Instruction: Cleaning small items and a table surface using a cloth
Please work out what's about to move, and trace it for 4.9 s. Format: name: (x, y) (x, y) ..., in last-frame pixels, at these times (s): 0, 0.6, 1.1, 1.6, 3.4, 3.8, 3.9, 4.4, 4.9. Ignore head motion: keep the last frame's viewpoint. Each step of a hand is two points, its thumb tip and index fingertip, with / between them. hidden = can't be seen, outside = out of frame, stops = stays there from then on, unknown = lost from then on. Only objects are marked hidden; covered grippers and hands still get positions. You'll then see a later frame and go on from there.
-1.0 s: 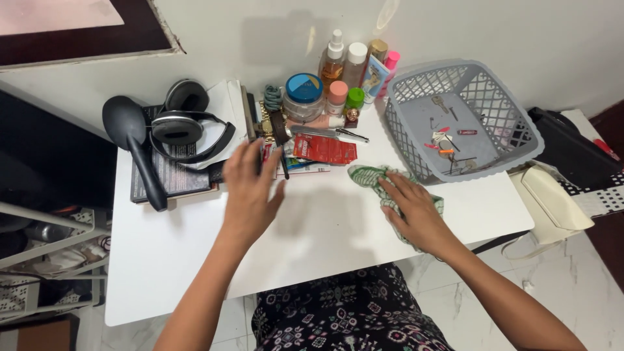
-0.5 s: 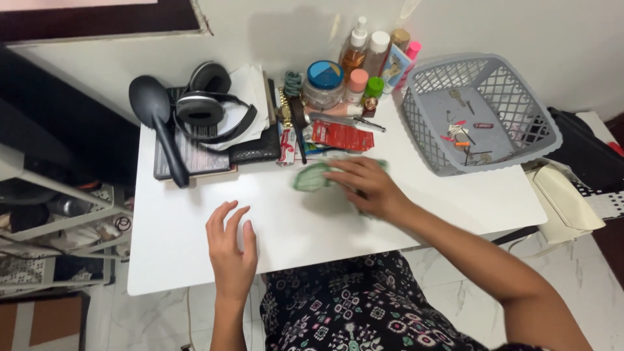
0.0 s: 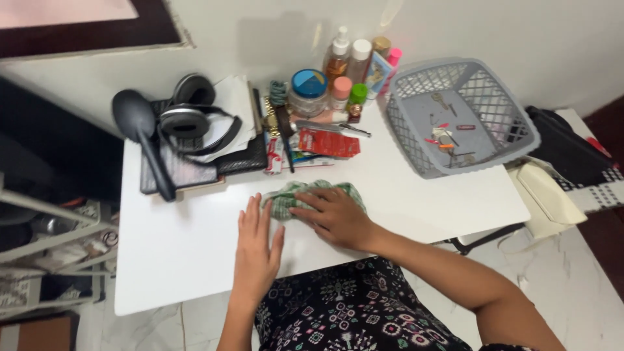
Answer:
green checkered cloth: (312, 199) (475, 209) (560, 212) (581, 207) (445, 190) stops
gray plastic basket: (458, 119) (458, 119) (460, 123) (466, 137) hidden (311, 207) (322, 208) (327, 199) (327, 192)
left hand: (281, 229)/(271, 201) (316, 231)/(318, 213) (418, 142)/(389, 142) (419, 163)/(406, 143) unknown
right hand: (306, 223)/(289, 210) (451, 228)/(450, 208) (549, 224)/(556, 205) (562, 221)/(574, 205) (428, 155)/(419, 143) (425, 157)/(423, 153) (426, 155)/(421, 150) (424, 153)/(417, 141) (423, 156)/(424, 153)

